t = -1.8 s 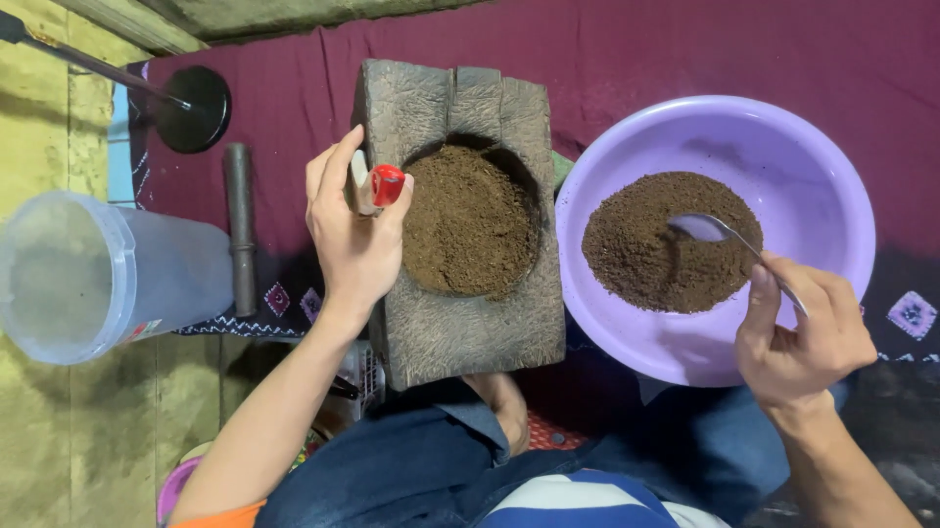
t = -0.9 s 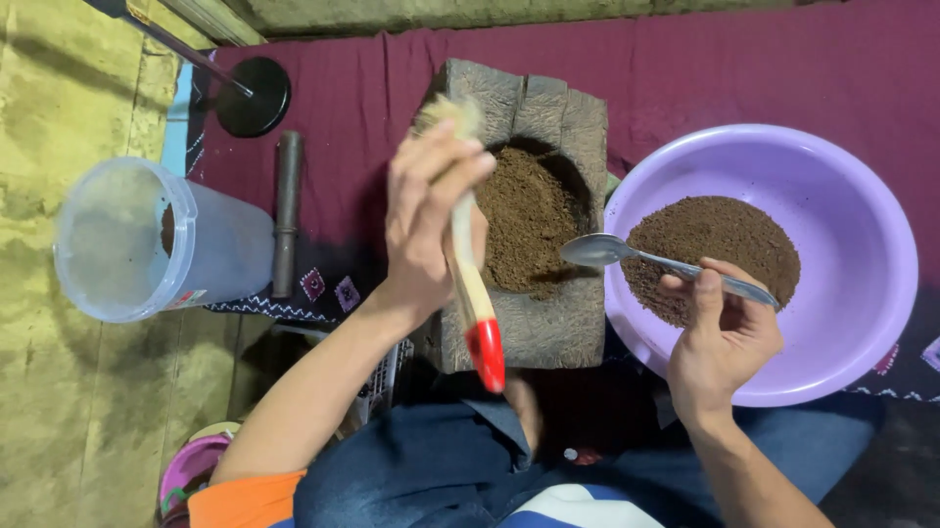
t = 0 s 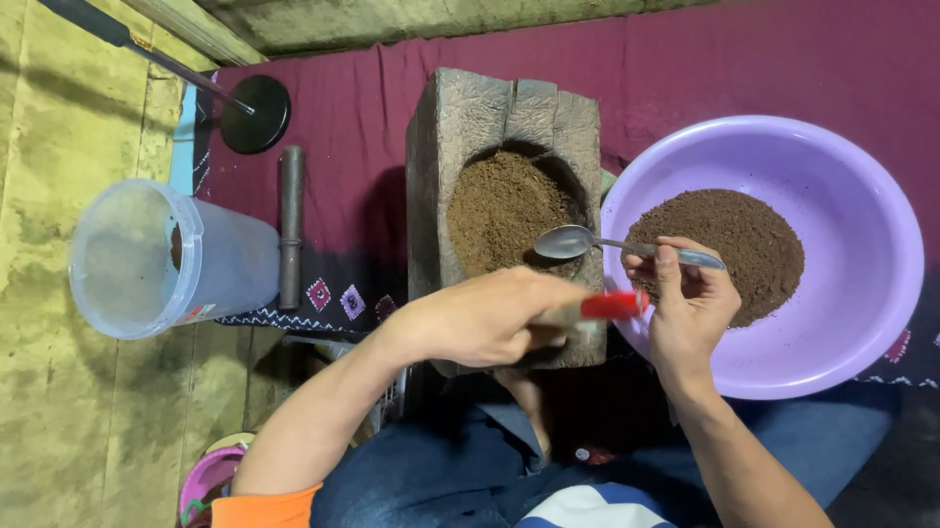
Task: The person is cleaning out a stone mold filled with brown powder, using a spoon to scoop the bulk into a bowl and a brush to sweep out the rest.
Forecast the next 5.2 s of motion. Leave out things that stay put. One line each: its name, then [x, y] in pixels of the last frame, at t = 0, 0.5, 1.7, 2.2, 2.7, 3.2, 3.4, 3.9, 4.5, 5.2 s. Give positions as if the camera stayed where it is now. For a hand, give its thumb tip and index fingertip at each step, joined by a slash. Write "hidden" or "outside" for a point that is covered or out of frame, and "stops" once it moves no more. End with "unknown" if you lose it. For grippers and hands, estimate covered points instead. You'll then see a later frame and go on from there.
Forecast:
paintbrush with red-tipped handle: [566, 312] [579, 273] [413, 159] [418, 161] [409, 160] [414, 160] [416, 162] [460, 206] [539, 285] [396, 155]
metal spoon: [620, 245] [647, 248] [587, 181] [575, 191] [551, 189] [587, 230] [584, 237] [609, 211] [615, 195] [727, 232]
left hand: [539, 324]/[590, 326] [565, 305]/[599, 286] [467, 150]/[440, 98] [475, 152]/[455, 100] [474, 146]/[453, 99] [470, 152]/[451, 101] [472, 154]/[453, 102] [512, 242]/[524, 188] [531, 283]/[570, 257] [457, 170]/[447, 120]
right hand: [667, 248]/[661, 241] [666, 244]/[662, 238] [607, 176]/[598, 168] [580, 163]/[583, 175] [585, 187]/[575, 177] [616, 223]/[607, 219] [609, 219]/[605, 220] [613, 207]/[605, 208] [640, 180]/[629, 183] [773, 220]/[765, 216]

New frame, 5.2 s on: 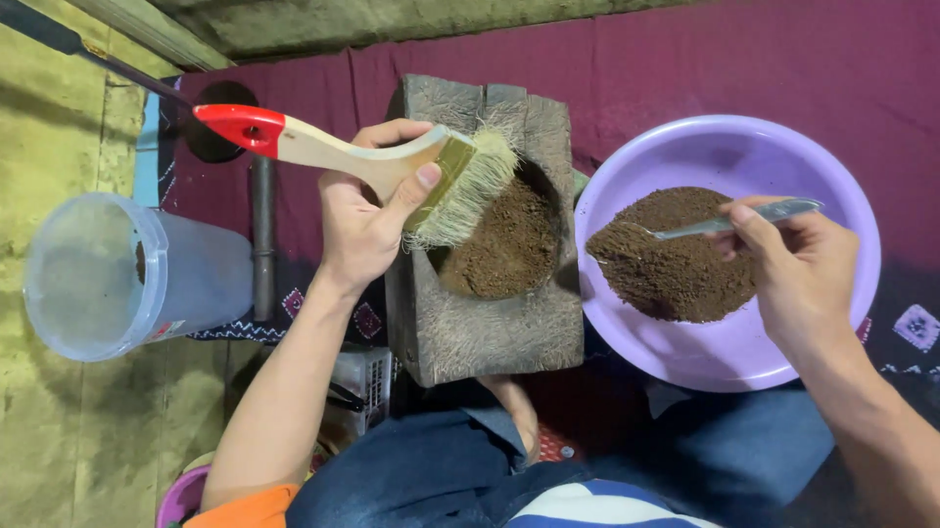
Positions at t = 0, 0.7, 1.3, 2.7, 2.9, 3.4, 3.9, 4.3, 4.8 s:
paintbrush with red-tipped handle: [373, 164] [394, 192] [418, 228] [433, 206] [429, 208] [428, 206] [431, 205] [428, 207] [413, 198]
metal spoon: [698, 229] [655, 251] [574, 224] [515, 197] [521, 199] [538, 231] [537, 253] [541, 209] [500, 181]
left hand: [434, 178]/[422, 129] [447, 189]/[435, 146] [462, 218]/[458, 169] [428, 173]/[435, 154] [425, 171]/[434, 155] [424, 176]/[434, 158] [424, 176]/[432, 160] [423, 176]/[431, 159] [414, 174]/[420, 156]
right hand: [740, 215]/[732, 212] [692, 269]/[702, 248] [605, 243]/[601, 233] [533, 228]/[526, 189] [545, 233]/[546, 206] [546, 245]/[557, 224] [543, 274]/[541, 249] [557, 229]/[544, 191] [535, 203]/[511, 168]

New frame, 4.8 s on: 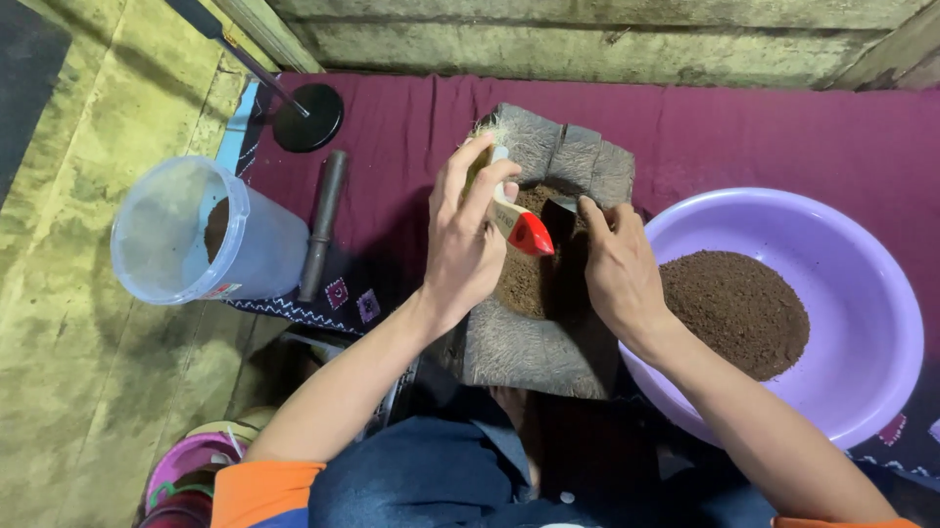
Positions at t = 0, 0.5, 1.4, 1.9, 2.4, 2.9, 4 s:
paintbrush with red-tipped handle: [505, 210] [512, 207] [717, 235] [722, 228] outside [925, 249] [722, 313]
metal spoon: [573, 210] [705, 255] [903, 398] [921, 400] outside outside [939, 395]
purple plastic bowl: [770, 315] [770, 315] [760, 318] [752, 314] outside outside outside
left hand: [509, 189]/[522, 174] [517, 189]/[518, 190] [700, 223]/[697, 188] [707, 226]/[685, 202] [896, 241]/[907, 210] [910, 260]/[916, 224] [762, 296]/[760, 322]
right hand: [602, 235]/[586, 200] [714, 280]/[703, 260] [844, 397]/[880, 416] [860, 400]/[869, 408] outside outside [913, 395]/[938, 390]

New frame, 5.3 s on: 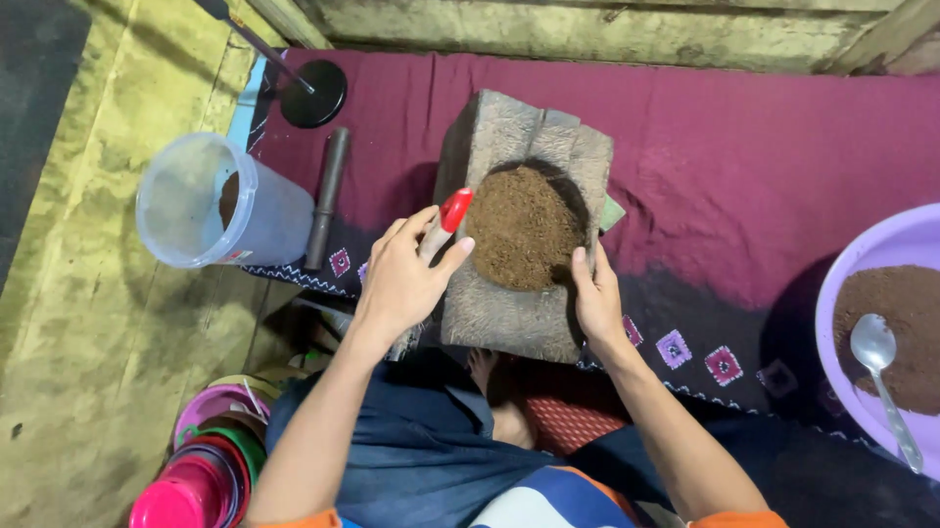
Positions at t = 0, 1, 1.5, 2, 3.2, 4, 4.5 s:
paintbrush with red-tipped handle: [433, 246] [392, 235] [410, 231] [411, 226] [426, 237] [545, 221] [566, 230]
gray stone mold: [521, 227] [478, 221] [485, 217] [482, 218] [510, 245] [634, 249] [652, 249]
long green block: [609, 213] [597, 180] [623, 175] [732, 199] [852, 272] stops
left hand: [469, 246]/[435, 217] [420, 238]/[408, 244] [422, 245]/[396, 222] [428, 241]/[401, 225] [446, 256]/[424, 269] [556, 246]/[525, 264] [580, 260]/[544, 263]
right hand: [578, 252]/[582, 229] [600, 222]/[621, 187] [629, 235]/[666, 210] [739, 267]/[781, 248] [544, 302]/[558, 248] [659, 324]/[672, 268] [674, 319]/[677, 269]

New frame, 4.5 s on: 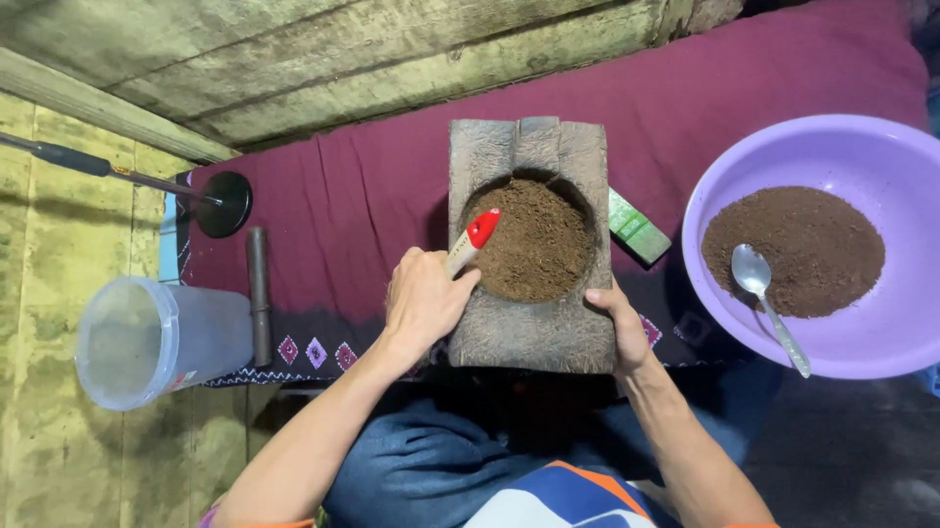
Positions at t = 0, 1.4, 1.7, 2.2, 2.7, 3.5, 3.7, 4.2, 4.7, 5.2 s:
paintbrush with red-tipped handle: [460, 255] [378, 275] [382, 275] [400, 270] [449, 277] [473, 295] [482, 290] [484, 288] [432, 283] [399, 282]
gray stone mold: [530, 245] [462, 251] [467, 252] [477, 247] [527, 247] [550, 246] [549, 242] [548, 244] [513, 245] [480, 248]
long green block: [632, 223] [566, 182] [565, 182] [580, 184] [628, 223] [628, 223] [628, 223] [612, 212] [601, 204] [565, 173]
left hand: [480, 276]/[455, 290] [404, 282]/[390, 302] [410, 284]/[392, 302] [426, 281]/[411, 287] [479, 287]/[457, 286] [509, 311]/[482, 260] [517, 315]/[486, 256] [509, 304]/[470, 253] [474, 291]/[444, 264] [434, 288]/[419, 284]
right hand: [586, 297]/[579, 251] [574, 229]/[584, 211] [574, 228]/[584, 211] [567, 245]/[587, 221] [574, 306]/[592, 260] [621, 296]/[617, 284] [654, 276]/[623, 274] [638, 239]/[635, 218] [590, 232]/[622, 208] [578, 216]/[607, 190]

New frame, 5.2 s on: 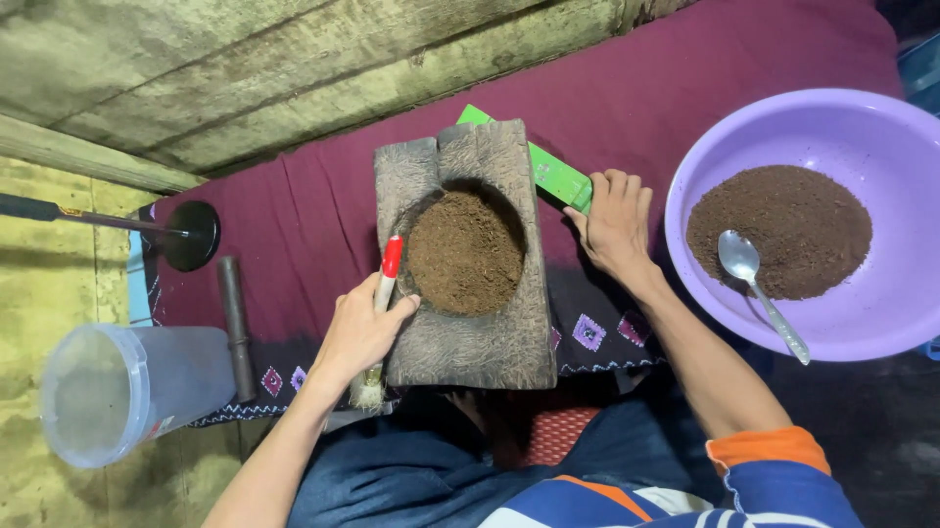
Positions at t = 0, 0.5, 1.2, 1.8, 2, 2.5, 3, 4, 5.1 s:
paintbrush with red-tipped handle: [382, 301] [383, 301] [394, 287] [387, 279] [387, 281] [391, 283] [395, 276] [433, 280] [417, 295]
gray stone mold: [464, 257] [466, 259] [474, 256] [467, 244] [468, 252] [471, 252] [475, 254] [517, 254] [499, 269]
long green block: [546, 169] [540, 171] [553, 180] [544, 165] [547, 169] [555, 169] [562, 190] [562, 190] [577, 176]
left hand: [419, 304]/[404, 300] [424, 304]/[408, 301] [424, 291]/[415, 300] [420, 280]/[410, 291] [419, 285]/[407, 301] [422, 286]/[410, 302] [422, 282]/[413, 295] [456, 289]/[446, 295] [442, 303]/[430, 306]
right hand: [565, 210]/[593, 180] [538, 195]/[562, 164] [530, 289]/[543, 232] [546, 193]/[564, 151] [551, 191]/[573, 160] [580, 199]/[601, 167] [551, 258]/[539, 235] [599, 260]/[574, 231] [582, 203]/[582, 168]

